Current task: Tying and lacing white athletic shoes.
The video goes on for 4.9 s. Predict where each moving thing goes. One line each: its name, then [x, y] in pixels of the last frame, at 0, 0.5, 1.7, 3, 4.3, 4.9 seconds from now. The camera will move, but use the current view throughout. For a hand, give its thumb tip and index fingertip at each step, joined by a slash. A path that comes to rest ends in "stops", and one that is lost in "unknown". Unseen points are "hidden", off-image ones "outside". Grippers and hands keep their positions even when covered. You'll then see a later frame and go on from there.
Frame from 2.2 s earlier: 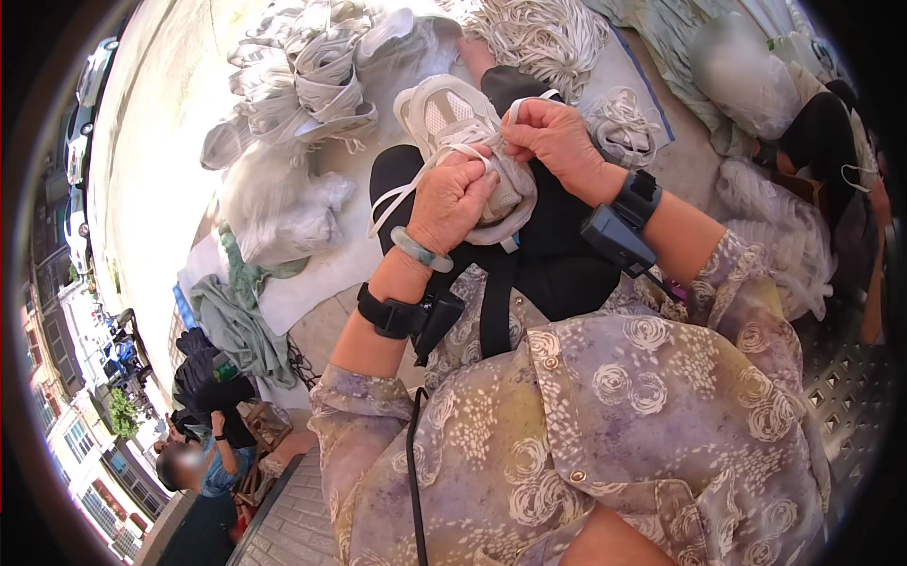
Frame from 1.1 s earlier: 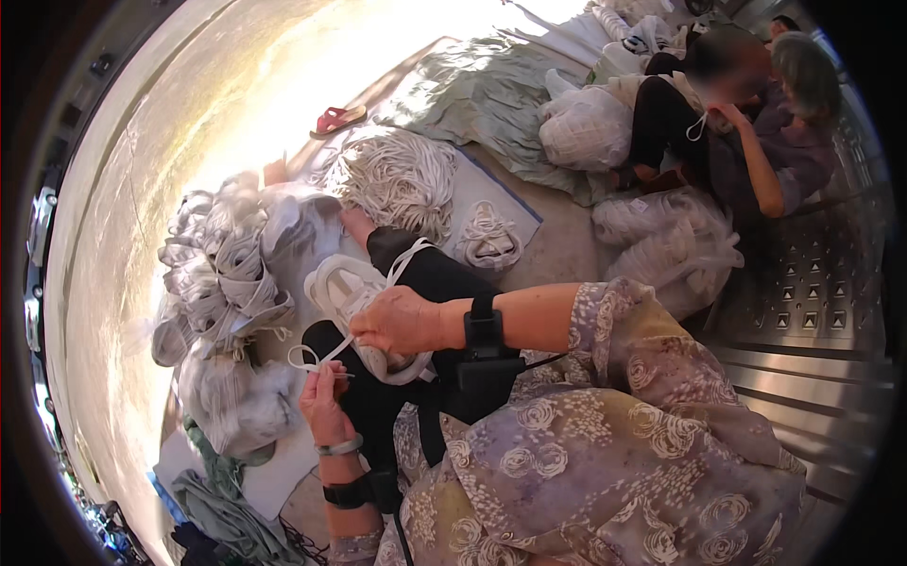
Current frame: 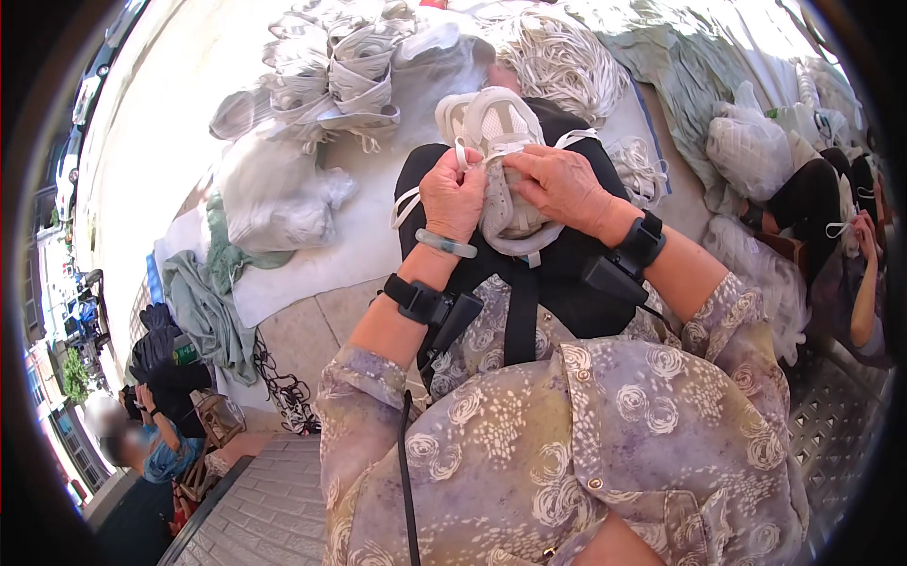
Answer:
white athletic shoe: [503, 167] [504, 167] [503, 163] [551, 171] [505, 173] [510, 172]
white flat shoelace: [499, 150] [498, 153] [490, 154] [561, 157] [504, 160] [516, 162]
left hand: [481, 164]/[481, 160] [488, 174]/[457, 162] [465, 199]/[471, 175] [580, 214]/[582, 217] [500, 195]/[498, 189] [503, 194]/[495, 192]
right hand: [521, 183]/[509, 167] [528, 182]/[516, 173] [487, 187]/[488, 184] [611, 224]/[612, 220] [555, 209]/[552, 203] [542, 228]/[543, 221]

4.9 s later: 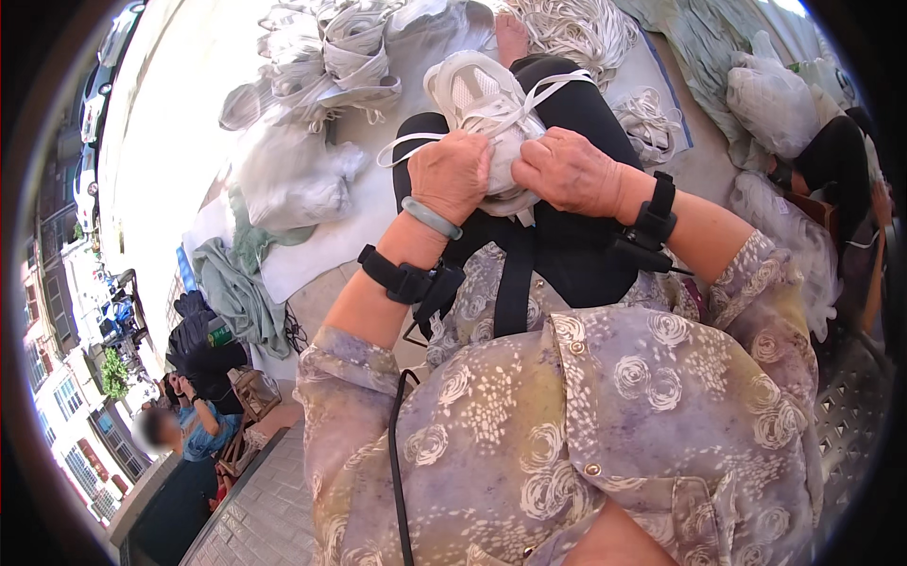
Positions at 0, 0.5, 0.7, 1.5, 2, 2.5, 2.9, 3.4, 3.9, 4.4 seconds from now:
white flat shoelace: [499, 116] [489, 125] [490, 124] [494, 125] [496, 119] [515, 122] [500, 124] [489, 128] [503, 123] [483, 124]
left hand: [490, 150]/[482, 149] [469, 161]/[464, 162] [473, 156]/[470, 159] [488, 150]/[484, 148] [492, 141]/[495, 140] [481, 129]/[486, 114] [458, 125]/[464, 120] [383, 132]/[383, 125] [470, 154]/[463, 143] [467, 175]/[481, 146]
right hand: [533, 182]/[533, 174] [521, 198]/[522, 191] [523, 201]/[525, 193] [541, 181]/[535, 171] [517, 137]/[515, 131] [642, 106]/[643, 100] [554, 132]/[545, 119] [671, 113]/[665, 106] [717, 153]/[715, 144] [527, 167]/[509, 119]

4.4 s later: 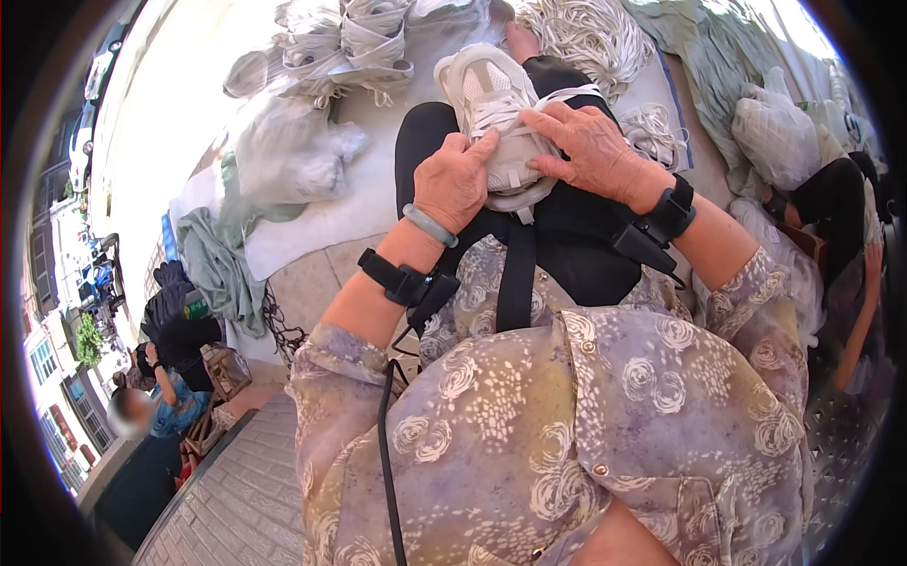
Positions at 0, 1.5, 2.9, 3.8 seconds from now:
left hand: [476, 161]/[493, 135] [509, 138]/[503, 135] [471, 163]/[470, 139] [545, 223]/[548, 223]
right hand: [538, 160]/[527, 111] [535, 145]/[534, 130] [541, 112]/[538, 105] [534, 127]/[543, 125]

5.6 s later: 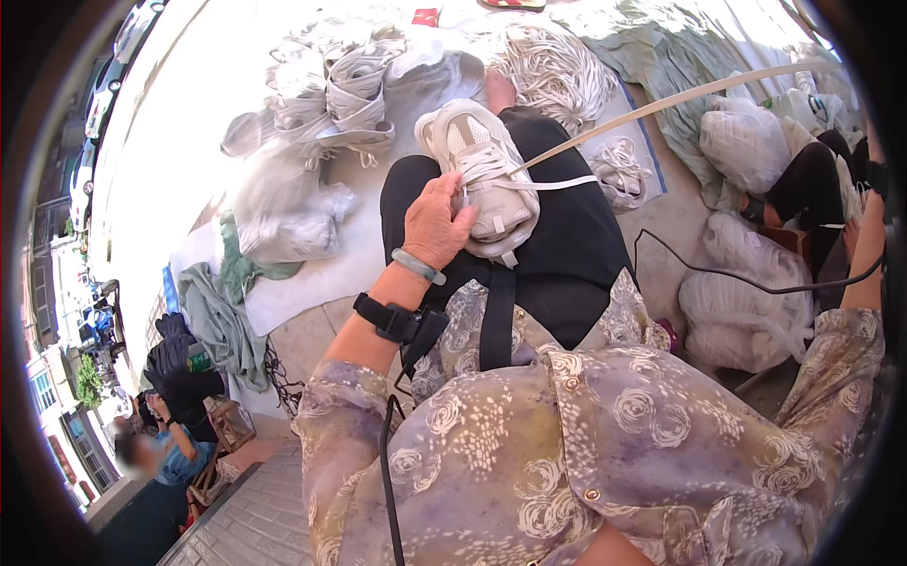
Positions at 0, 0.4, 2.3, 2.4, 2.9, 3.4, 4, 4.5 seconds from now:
white athletic shoe: [485, 177] [483, 177] [486, 169] [483, 170] [489, 171] [497, 167] [506, 166] [507, 166]
white flat shoelace: hidden hidden [491, 162] [486, 161] [494, 165] [501, 160] [573, 169] [496, 163]
left hand: [473, 210]/[461, 178] [478, 213]/[460, 182] [486, 211]/[485, 194] [489, 210]/[488, 193] [490, 204]/[493, 191] [493, 204]/[495, 194] [477, 201]/[472, 194] [490, 200]/[488, 193]

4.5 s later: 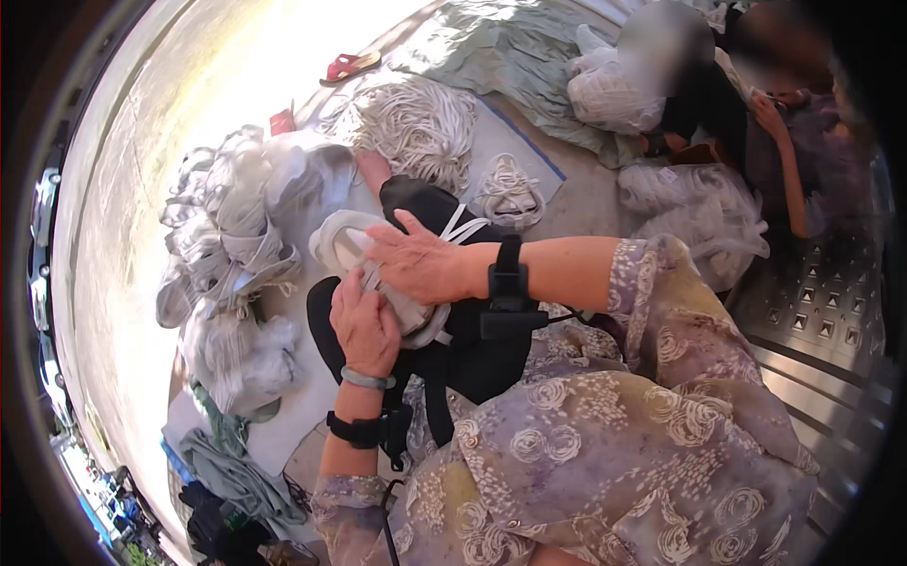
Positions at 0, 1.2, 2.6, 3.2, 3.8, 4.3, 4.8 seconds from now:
left hand: [383, 306]/[380, 300] [388, 299]/[385, 290] [370, 294]/[365, 302] [314, 383]/[310, 387] [367, 311]/[363, 309] [293, 409]/[291, 407] [296, 435]/[294, 434]
right hand: [404, 285]/[393, 274] [409, 264]/[406, 262] [404, 279]/[390, 265] [408, 188]/[409, 185] [378, 227]/[373, 231] [398, 277]/[367, 275] [439, 250]/[435, 244]

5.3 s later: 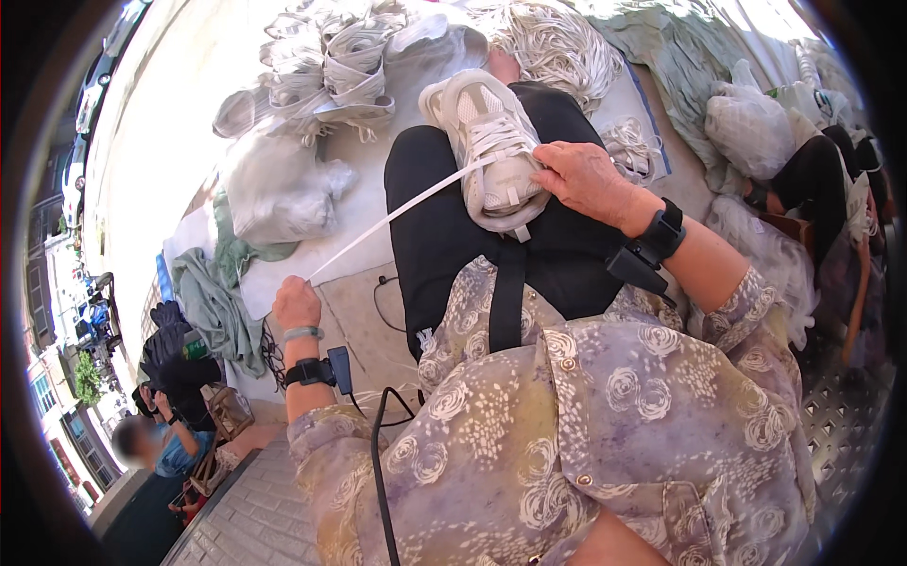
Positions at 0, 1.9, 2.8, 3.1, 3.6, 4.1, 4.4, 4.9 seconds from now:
white athletic shoe: [490, 149] [469, 156] [472, 157] [470, 158] [470, 158] [472, 158] [481, 156] [487, 146]
white flat shoelace: [490, 144] [464, 160] [476, 141] [478, 138] [480, 138] [483, 139] [473, 142] [472, 141]
left hand: [305, 285]/[302, 290] [245, 325]/[252, 334] [490, 191]/[495, 163] [490, 180]/[489, 140] [493, 188]/[493, 146] [463, 169]/[468, 160] [328, 179]/[338, 180] [454, 164]/[455, 162]
right hand: [540, 170]/[548, 164] [760, 54]/[759, 70] [530, 127]/[528, 130] [526, 137]/[526, 138] [520, 133]/[520, 131] [516, 144]/[523, 140] [519, 148]/[538, 149] [506, 179]/[499, 175]

